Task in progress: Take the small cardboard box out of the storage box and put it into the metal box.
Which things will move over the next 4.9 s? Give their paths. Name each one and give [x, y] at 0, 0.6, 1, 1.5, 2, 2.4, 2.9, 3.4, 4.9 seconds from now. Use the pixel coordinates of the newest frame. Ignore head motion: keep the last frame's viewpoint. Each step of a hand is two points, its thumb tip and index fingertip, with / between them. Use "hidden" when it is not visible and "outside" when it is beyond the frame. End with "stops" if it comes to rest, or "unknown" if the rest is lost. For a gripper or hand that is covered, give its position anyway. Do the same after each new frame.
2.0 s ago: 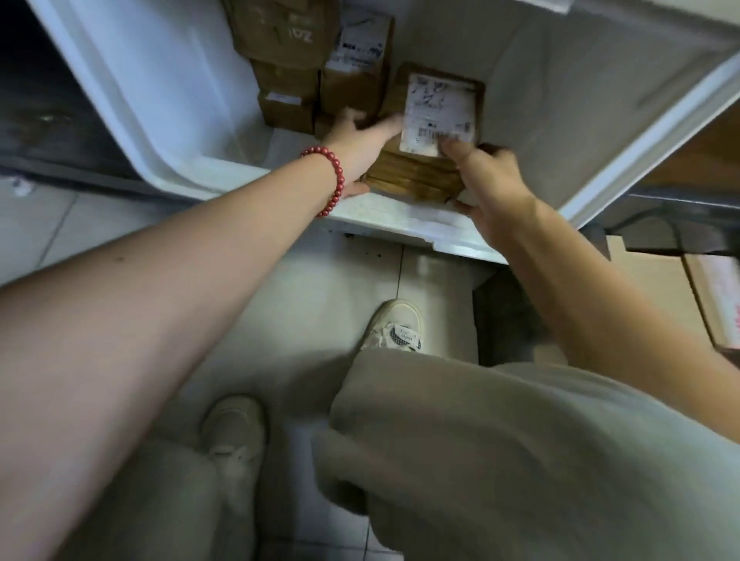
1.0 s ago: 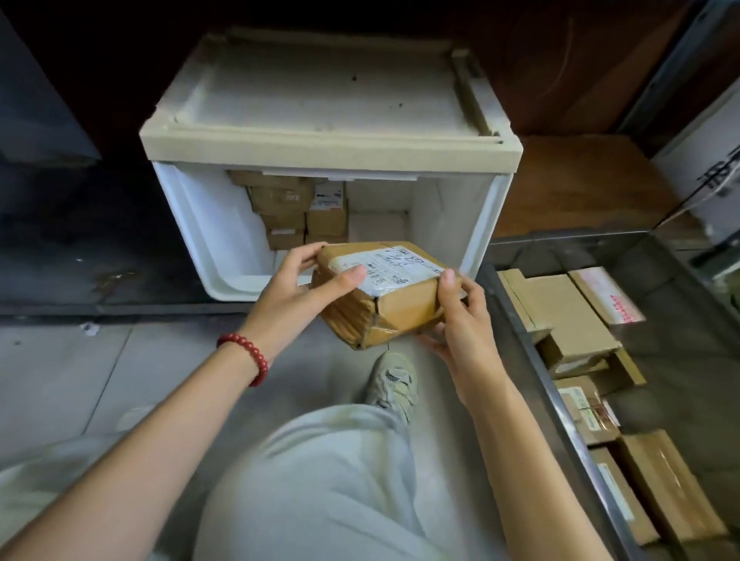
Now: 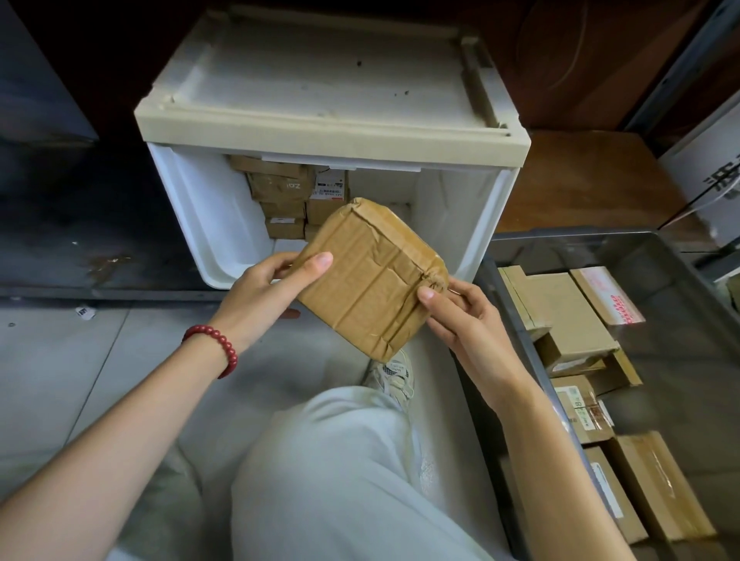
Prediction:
taped brown box with handwritten label: [370, 278] [388, 281] [395, 258] [557, 265] [651, 375] [593, 422] [556, 405] [586, 403] [586, 403]
left hand: [326, 255]/[325, 257] [370, 262]/[348, 216] [381, 245]/[353, 210] [538, 242]/[503, 206] [663, 343]/[650, 295] [639, 398]/[619, 358] [606, 347]/[595, 325] [468, 309]/[455, 283] [327, 223]/[312, 189]
right hand: [419, 299]/[428, 279] [454, 271]/[452, 275] [452, 300]/[466, 256] [655, 277]/[602, 264] [739, 381]/outside [662, 395]/[650, 399] [587, 401]/[616, 385] [540, 323]/[546, 308] [341, 220]/[346, 202]

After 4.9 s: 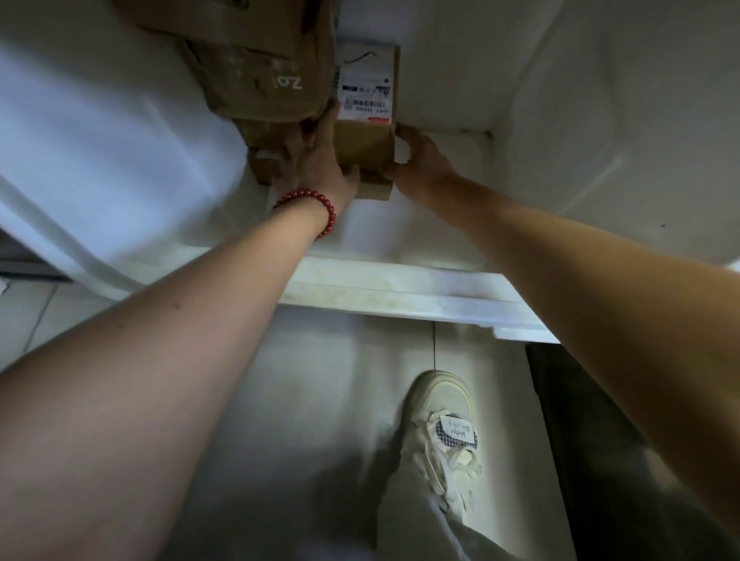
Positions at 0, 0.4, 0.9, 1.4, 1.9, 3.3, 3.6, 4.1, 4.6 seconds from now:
small box with check-marked white label: [364, 106] [400, 126] [415, 163] [473, 493] hidden hidden hidden hidden hidden
left hand: [354, 164]/[329, 95] [395, 169]/[364, 119] [402, 138]/[364, 132] unknown
right hand: [380, 161]/[391, 125] [417, 156]/[426, 171] [438, 195]/[459, 192] outside/[664, 331] unknown

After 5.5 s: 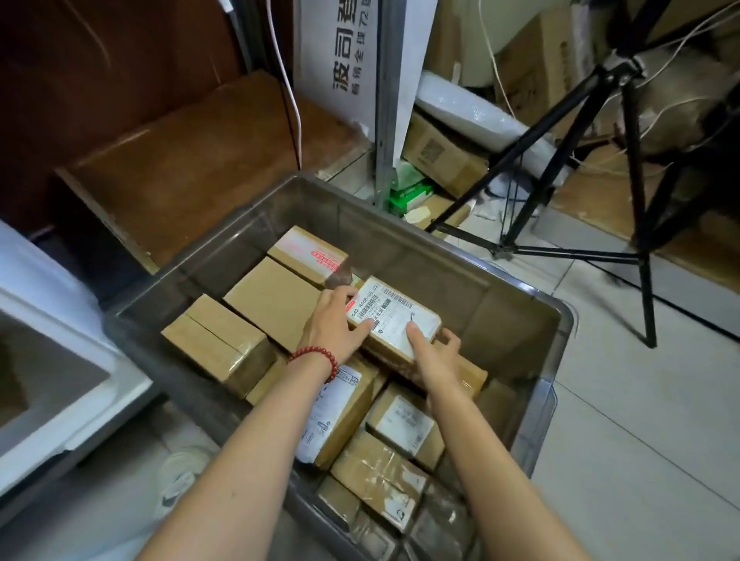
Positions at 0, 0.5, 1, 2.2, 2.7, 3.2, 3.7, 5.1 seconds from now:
small box with check-marked white label: [391, 322] [372, 344] [368, 359] stops
left hand: [372, 317]/[357, 289] [356, 338]/[342, 322] [243, 355]/[222, 330] outside unknown
right hand: [408, 323]/[439, 329] [382, 349]/[414, 336] [284, 367]/[302, 332] outside outside outside outside outside

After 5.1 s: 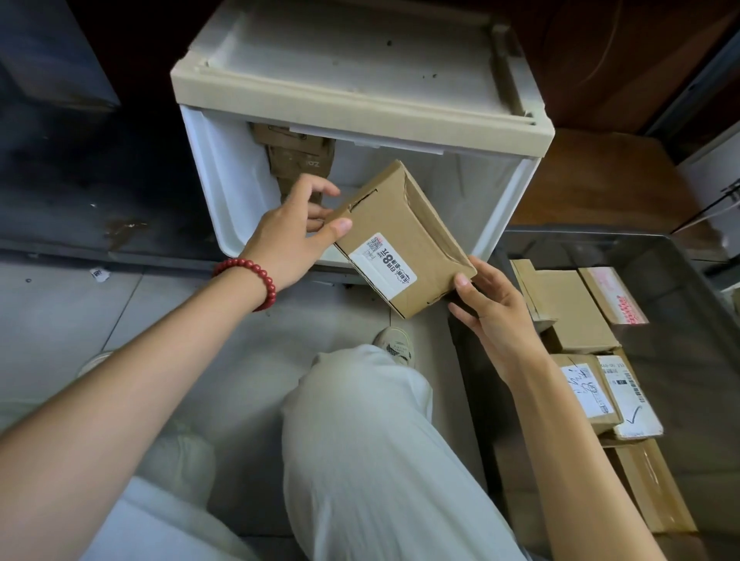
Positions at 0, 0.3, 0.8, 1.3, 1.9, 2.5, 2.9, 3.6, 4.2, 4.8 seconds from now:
flat cardboard box with red-marked barcode sticker: [401, 241] [400, 232] [430, 242] [476, 260] [674, 353] [662, 404] [631, 395] [640, 388] stops
left hand: [350, 217]/[340, 192] [354, 197]/[339, 180] [406, 243]/[389, 191] [479, 200]/[441, 206] [688, 318]/[667, 280] [665, 392]/[669, 345] [628, 383]/[635, 351] [445, 269]/[438, 233] [308, 239]/[285, 206] [303, 195]/[264, 160]
right hand: [457, 278]/[460, 260] [461, 260]/[462, 256] [509, 254]/[483, 261] [574, 240]/[513, 244] outside/[725, 387] [729, 438]/outside [687, 421]/[694, 437] [527, 290]/[534, 271] [373, 232]/[384, 217] [326, 197]/[342, 167]

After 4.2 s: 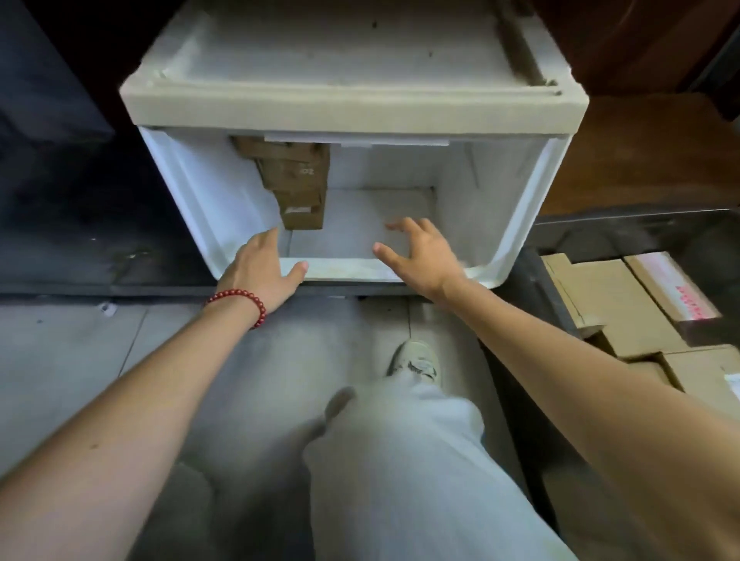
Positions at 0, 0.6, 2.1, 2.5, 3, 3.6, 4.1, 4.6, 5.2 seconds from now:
worn cardboard box with white Za logo: [294, 174] [294, 174] [339, 191] [329, 224] [305, 259] [356, 275] [365, 273] [356, 271] [685, 279]
left hand: [303, 259]/[275, 224] [300, 207]/[253, 174] [332, 182]/[304, 189] [317, 205]/[293, 216] [244, 234]/[236, 238] [294, 230]/[278, 212] [313, 231]/[301, 205] [305, 199]/[295, 197] [608, 238]/[542, 199]
right hand: [377, 244]/[388, 224] [324, 207]/[339, 172] [364, 204]/[369, 216] [362, 223]/[369, 239] [428, 213]/[442, 213] [455, 247]/[458, 255] [426, 261]/[430, 265] [431, 267]/[435, 264] outside

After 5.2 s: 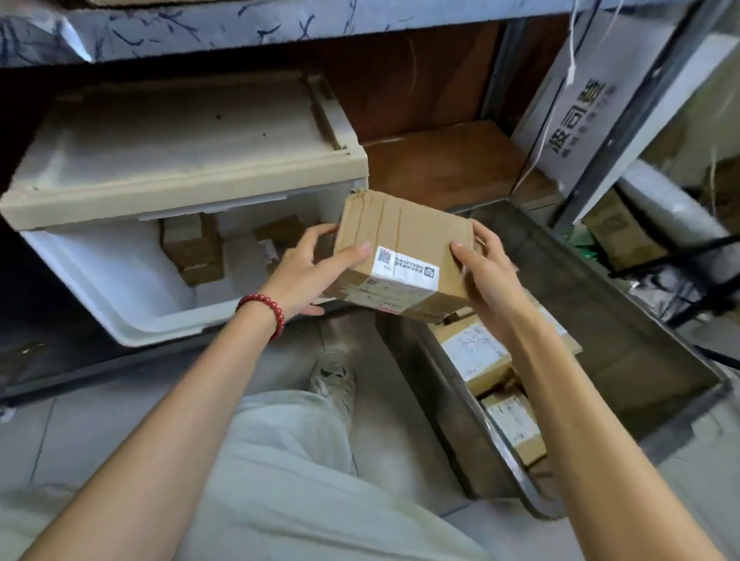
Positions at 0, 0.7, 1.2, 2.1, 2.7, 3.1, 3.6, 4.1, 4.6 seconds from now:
worn cardboard box with white Za logo: [401, 256] [611, 351] [599, 430] [552, 428] [523, 440] hidden hidden hidden hidden
brown cardboard box with blue mark: [281, 238] [281, 238] [281, 238] [281, 238] [281, 238] [281, 238] [281, 238] [280, 249] [264, 246]
left hand: [363, 243]/[339, 225] [553, 325]/[495, 304] [560, 416]/[521, 397] [519, 388]/[497, 361] [367, 315]/[344, 286] [257, 291]/[226, 258] [263, 279]/[235, 265] [277, 254]/[262, 256] [251, 237]/[227, 238]
right hand: [455, 241]/[466, 221] [616, 328]/[604, 320] [568, 367]/[570, 353] [532, 428]/[544, 393] [425, 314]/[436, 284] [314, 286]/[324, 256] [292, 265]/[321, 245] [289, 259]/[298, 261] [277, 241]/[293, 239]

